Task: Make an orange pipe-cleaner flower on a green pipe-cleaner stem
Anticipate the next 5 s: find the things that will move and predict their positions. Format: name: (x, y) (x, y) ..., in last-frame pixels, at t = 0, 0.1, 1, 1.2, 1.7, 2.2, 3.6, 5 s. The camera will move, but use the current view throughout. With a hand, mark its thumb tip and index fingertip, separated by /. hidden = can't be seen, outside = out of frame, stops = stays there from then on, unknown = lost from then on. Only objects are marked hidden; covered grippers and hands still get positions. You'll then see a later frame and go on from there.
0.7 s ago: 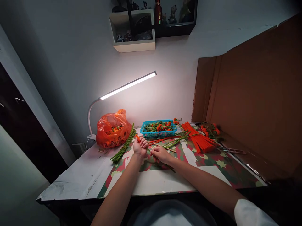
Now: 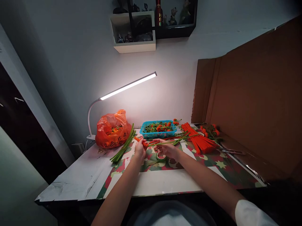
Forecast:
orange pipe-cleaner bunch: (142, 142) (142, 142) (158, 144) (159, 141) stops
green pipe-cleaner stem: (158, 162) (157, 162) (167, 137) (171, 136) (167, 139) (164, 149) (166, 150) (163, 150)
left hand: (144, 137)/(143, 138) (147, 139)/(143, 137) (159, 149)/(161, 148) (159, 145)/(159, 142) (159, 142)/(159, 140) (160, 143)/(160, 143) (159, 142)/(157, 143) (160, 143)/(155, 146)
right hand: (156, 145)/(153, 143) (158, 142)/(157, 140) (161, 137)/(161, 139) (164, 134)/(164, 137) (159, 139)/(161, 142) (167, 133)/(166, 136) (166, 135)/(166, 139) (162, 140)/(162, 143)

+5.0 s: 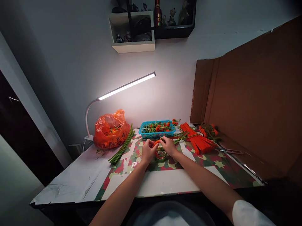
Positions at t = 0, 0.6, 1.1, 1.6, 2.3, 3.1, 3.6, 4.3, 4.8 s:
orange pipe-cleaner bunch: (157, 142) (158, 141) (157, 142) (157, 143) (158, 143) (160, 144) (160, 142) (159, 149) (159, 147)
left hand: (159, 143)/(154, 146) (158, 145)/(156, 143) (158, 145)/(155, 145) (158, 145)/(155, 147) (160, 147)/(157, 149) (160, 148)/(157, 150) (159, 145)/(157, 147) (158, 151)/(154, 153) (158, 152)/(154, 154)
right hand: (160, 140)/(161, 144) (163, 137)/(164, 141) (161, 140)/(163, 144) (161, 141)/(162, 145) (163, 140)/(161, 144) (164, 141)/(164, 146) (164, 140)/(166, 144) (165, 149)/(167, 153) (164, 147)/(163, 148)

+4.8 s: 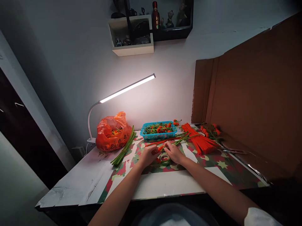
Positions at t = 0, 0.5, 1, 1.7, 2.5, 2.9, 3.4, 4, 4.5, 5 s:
left hand: (160, 153)/(156, 155) (160, 152)/(156, 154) (159, 153)/(156, 154) (159, 152)/(157, 155) (158, 151)/(159, 147) (159, 151)/(162, 148) stops

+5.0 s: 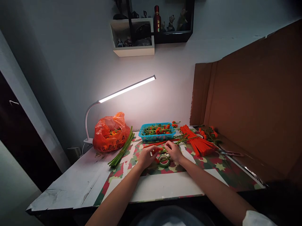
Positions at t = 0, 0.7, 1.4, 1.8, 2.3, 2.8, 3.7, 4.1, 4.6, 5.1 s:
orange pipe-cleaner bunch: (159, 152) (158, 152) (158, 156) (158, 151) (157, 152) (157, 153) (156, 155) (153, 158) (152, 164) (155, 161)
green pipe-cleaner stem: (163, 151) (161, 155) (161, 156) (160, 154) (160, 153) (160, 156) (157, 161) (158, 153) (158, 156) (160, 151)
right hand: (165, 146)/(166, 149) (163, 150)/(163, 153) (162, 153)/(162, 155) (162, 150)/(163, 153) (161, 151)/(162, 153) (160, 152)/(161, 154) (160, 153)/(161, 153) (162, 149)/(163, 150) (161, 150)/(162, 152) (163, 146)/(164, 148)

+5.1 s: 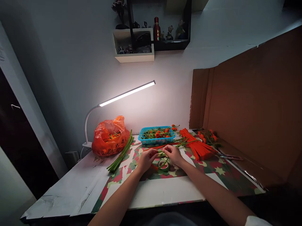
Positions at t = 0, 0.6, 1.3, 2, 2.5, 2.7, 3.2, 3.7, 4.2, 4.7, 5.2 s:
orange pipe-cleaner bunch: (154, 166) (154, 166) (155, 169) (154, 170) (154, 172) (156, 171) (154, 160) (155, 158) (156, 157) (159, 149) (159, 150)
green pipe-cleaner stem: (160, 155) (160, 154) (160, 157) (159, 158) (159, 161) (159, 161) (159, 157) (159, 161) (158, 164) stops
right hand: (163, 150)/(164, 152) (164, 151)/(164, 153) (163, 152)/(164, 154) (162, 155)/(163, 157) (161, 157)/(161, 159) (161, 154)/(161, 156) (163, 149)/(164, 151) (165, 148)/(165, 151) (164, 149)/(164, 152) (165, 147)/(165, 150) (163, 150)/(164, 152)

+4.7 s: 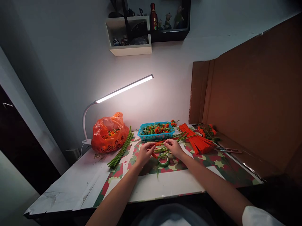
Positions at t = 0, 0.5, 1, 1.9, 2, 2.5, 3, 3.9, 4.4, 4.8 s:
right hand: (164, 143)/(165, 145) (163, 145)/(164, 147) (165, 143)/(165, 143) (165, 145)/(164, 145) (166, 145)/(164, 145) (165, 144)/(165, 144) (166, 145)/(163, 143) (166, 145)/(161, 144) (167, 146)/(164, 146) (167, 149)/(166, 148)

